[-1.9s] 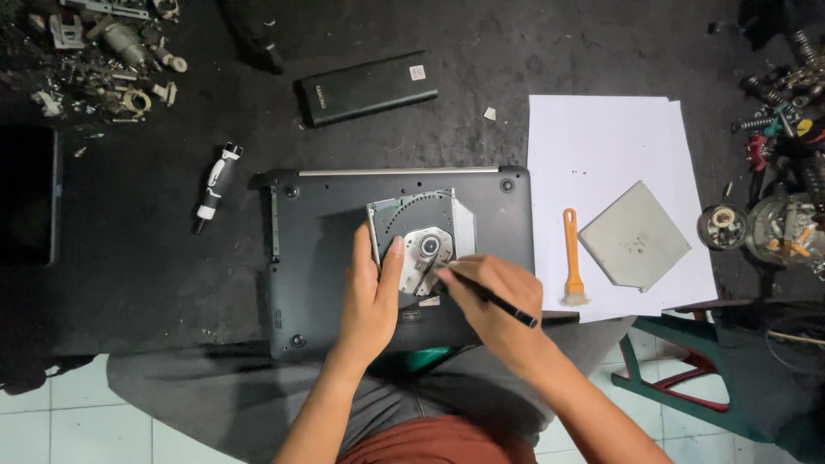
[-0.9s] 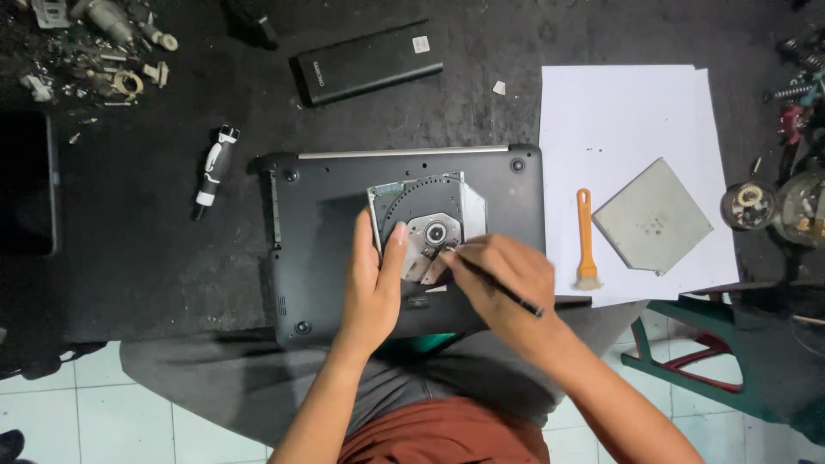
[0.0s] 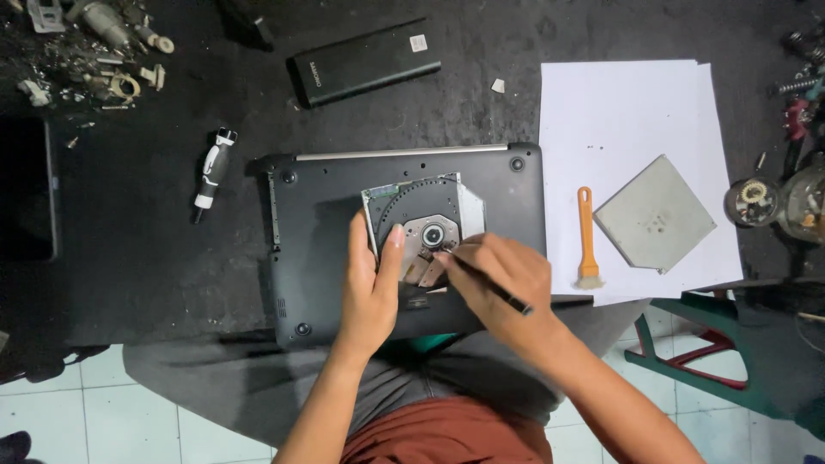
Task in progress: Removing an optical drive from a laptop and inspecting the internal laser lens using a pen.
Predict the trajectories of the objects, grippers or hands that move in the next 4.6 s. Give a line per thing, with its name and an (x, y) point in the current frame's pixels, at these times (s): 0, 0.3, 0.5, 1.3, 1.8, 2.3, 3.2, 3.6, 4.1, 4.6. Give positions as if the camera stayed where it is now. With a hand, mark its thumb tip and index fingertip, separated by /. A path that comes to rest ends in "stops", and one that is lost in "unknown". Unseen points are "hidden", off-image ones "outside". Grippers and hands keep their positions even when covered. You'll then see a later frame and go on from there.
slim optical disc drive: (423, 231) (424, 232) (422, 233) (424, 235) (418, 220) (419, 221) (422, 237) (419, 235) (422, 229) (454, 235)
black pen-style screwdriver: (487, 284) (473, 296) (458, 322) (474, 304) (584, 257) (573, 261) (428, 344) (434, 323) (440, 308) (541, 337)
small metal screwdriver bit: (436, 251) hidden hidden hidden (504, 244) (503, 247) hidden hidden hidden (522, 309)
left hand: (397, 233)/(389, 195) (397, 233)/(391, 196) (395, 234)/(388, 195) (396, 234)/(392, 198) (422, 251)/(379, 190) (429, 255)/(385, 192) (376, 236)/(372, 201) (379, 235)/(376, 199) (384, 229)/(398, 218) (436, 222)/(426, 156)
right hand: (446, 255)/(454, 257) (435, 266)/(445, 272) (421, 287)/(432, 293) (433, 274)/(441, 284) (543, 240)/(531, 245) (531, 243)/(521, 250) (429, 320)/(416, 279) (442, 309)/(422, 263) (443, 287)/(430, 252) (544, 349)/(532, 335)

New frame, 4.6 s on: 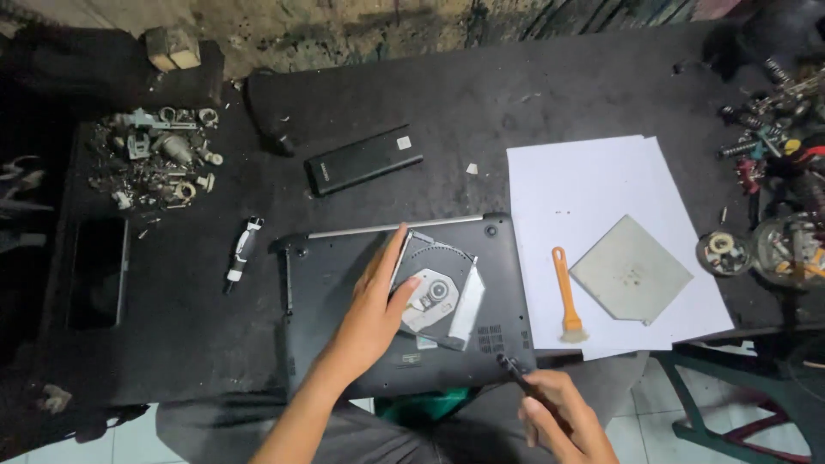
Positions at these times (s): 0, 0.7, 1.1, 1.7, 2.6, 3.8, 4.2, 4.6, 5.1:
black pen-style screwdriver: (528, 387) (467, 423) (405, 412) (353, 144) (365, 321) (363, 369) (350, 376) (345, 382) (351, 381)
dark screwdriver bit case: (365, 160) (365, 160) (365, 160) (368, 158) (421, 342) (436, 372) (443, 356) (431, 364) (436, 359)
small metal screwdriver bit: (500, 357) hidden hidden (557, 169) stops
left hand: (414, 280)/(404, 227) (467, 436)/(462, 431) (405, 429)/(418, 402) (361, 186)/(338, 167) (408, 353)/(387, 344) (416, 403)/(384, 391) (408, 409)/(368, 408) (406, 410)/(360, 418) (414, 406)/(373, 417)
right hand: (530, 398)/(521, 385) (495, 419)/(496, 416) (514, 378)/(510, 379) (573, 169)/(569, 160) (516, 343)/(478, 287) (495, 307)/(497, 322) (546, 259)/(511, 259) (511, 309)/(525, 296) (511, 298)/(521, 295)

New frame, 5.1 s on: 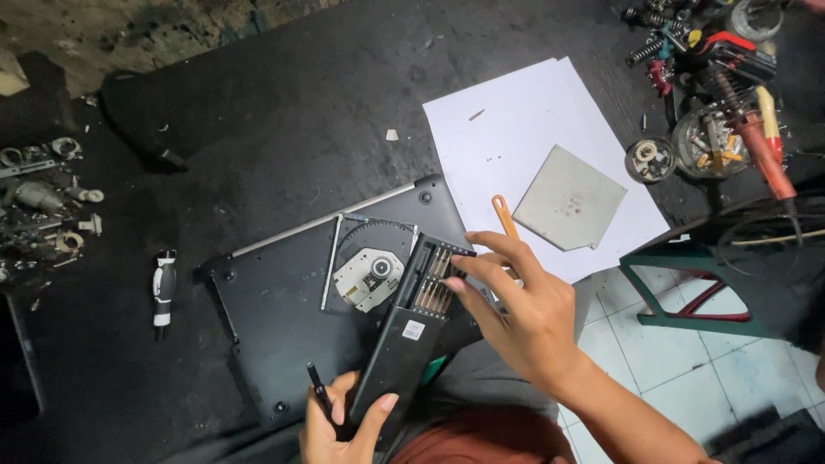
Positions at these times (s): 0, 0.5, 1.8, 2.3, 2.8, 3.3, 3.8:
black pen-style screwdriver: (321, 394) (315, 386) (262, 122) (332, 218) (441, 367) (440, 381) (437, 396)
dark screwdriver bit case: (404, 344) (398, 340) (305, 152) stops
small metal screwdriver bit: (452, 268) (511, 211) (551, 324) (477, 298) (469, 349) (469, 365) (466, 380)
left hand: (391, 397)/(352, 422) (380, 392)/(330, 415) (306, 156)/(269, 159) (411, 337)/(422, 303) (440, 383)/(458, 352) (445, 397)/(458, 365) (437, 412)/(451, 377)
right hand: (454, 272)/(462, 267) (498, 224)/(495, 212) (541, 330)/(530, 326) (503, 301)/(489, 307) (494, 342)/(483, 340) (494, 358)/(482, 369) (483, 366)/(473, 380)

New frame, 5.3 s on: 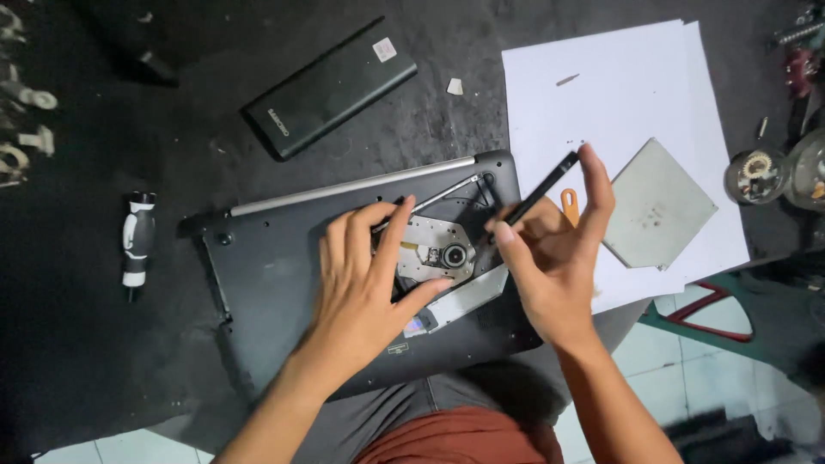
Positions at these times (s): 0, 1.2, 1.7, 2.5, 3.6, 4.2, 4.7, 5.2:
slim optical disc drive: (441, 251) (431, 246) (429, 243) (450, 270) (475, 288) (503, 291) (416, 334) (526, 271)
black pen-style screwdriver: (535, 196) (501, 206) (496, 199) (617, 201) (593, 213) stops
small metal screwdriver bit: (486, 242) (455, 234) (444, 248) (582, 271) (589, 276) stops
left hand: (447, 281)/(412, 201) (446, 279)/(414, 206) (443, 281)/(425, 256) (454, 319)/(436, 246) (467, 339)/(421, 221) (503, 347)/(449, 234) (333, 235)/(405, 163) (185, 315)/(274, 195)
right hand: (501, 228)/(589, 154) (464, 228)/(534, 180) (465, 223)/(530, 159) (608, 216)/(689, 142) unknown

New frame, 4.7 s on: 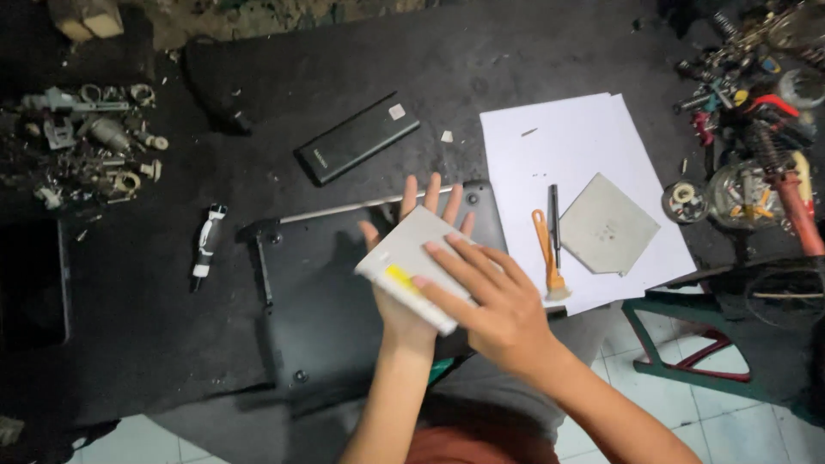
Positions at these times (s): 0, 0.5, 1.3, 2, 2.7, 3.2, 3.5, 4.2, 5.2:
slim optical disc drive: (415, 267) (498, 243) (446, 255) stops
tiny screw: hidden (345, 289) (402, 320) hidden hidden hidden (444, 329) hidden hidden
left hand: (358, 222)/(409, 176) (258, 263)/(322, 188) (321, 269)/(405, 207) (396, 273)/(465, 231) (406, 254)/(472, 224) (396, 260)/(470, 225) (350, 311)/(413, 223) (359, 346)/(404, 240) (380, 347)/(423, 246)
right hand: (464, 288)/(419, 279) (525, 252)/(546, 226) (513, 291)/(516, 295) (477, 335)/(454, 326) (461, 319)/(462, 307) (480, 315)/(458, 311) (464, 340)/(462, 325) (451, 347)/(452, 337) (452, 350)/(452, 340)

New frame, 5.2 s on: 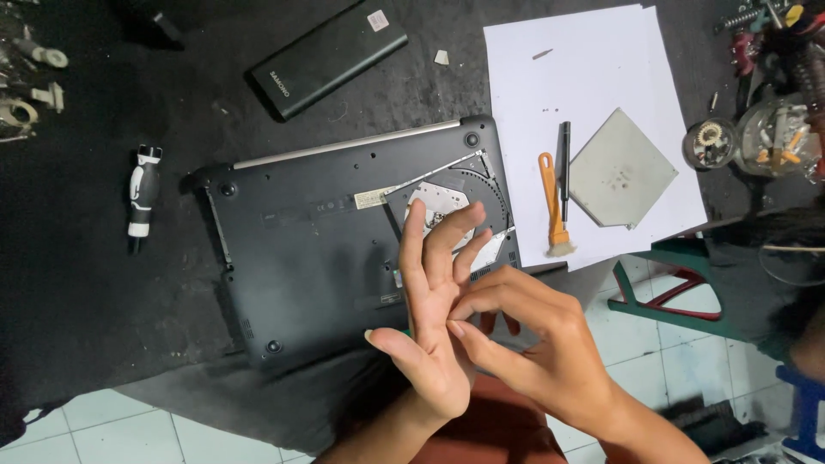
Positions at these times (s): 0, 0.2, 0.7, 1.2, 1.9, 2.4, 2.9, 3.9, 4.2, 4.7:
black pen-style screwdriver: (565, 170) (565, 170) (565, 170) (565, 170) (565, 170) (565, 170) (565, 170) (565, 170) (565, 170) (585, 155)
left hand: (369, 345)/(420, 205) (373, 328)/(428, 202) (369, 302)/(434, 195) (390, 259)/(432, 198) (427, 251)/(426, 225) (428, 250)/(420, 224) (430, 250)/(429, 224) stops
right hand: (455, 330)/(455, 317) (455, 324)/(453, 312) (451, 312)/(450, 310) (465, 293)/(465, 300) (447, 212)/(452, 213) (468, 219)/(449, 213) (493, 211)/(485, 201) (497, 208)/(492, 192) (560, 188)/(580, 206) (568, 188)/(562, 203)

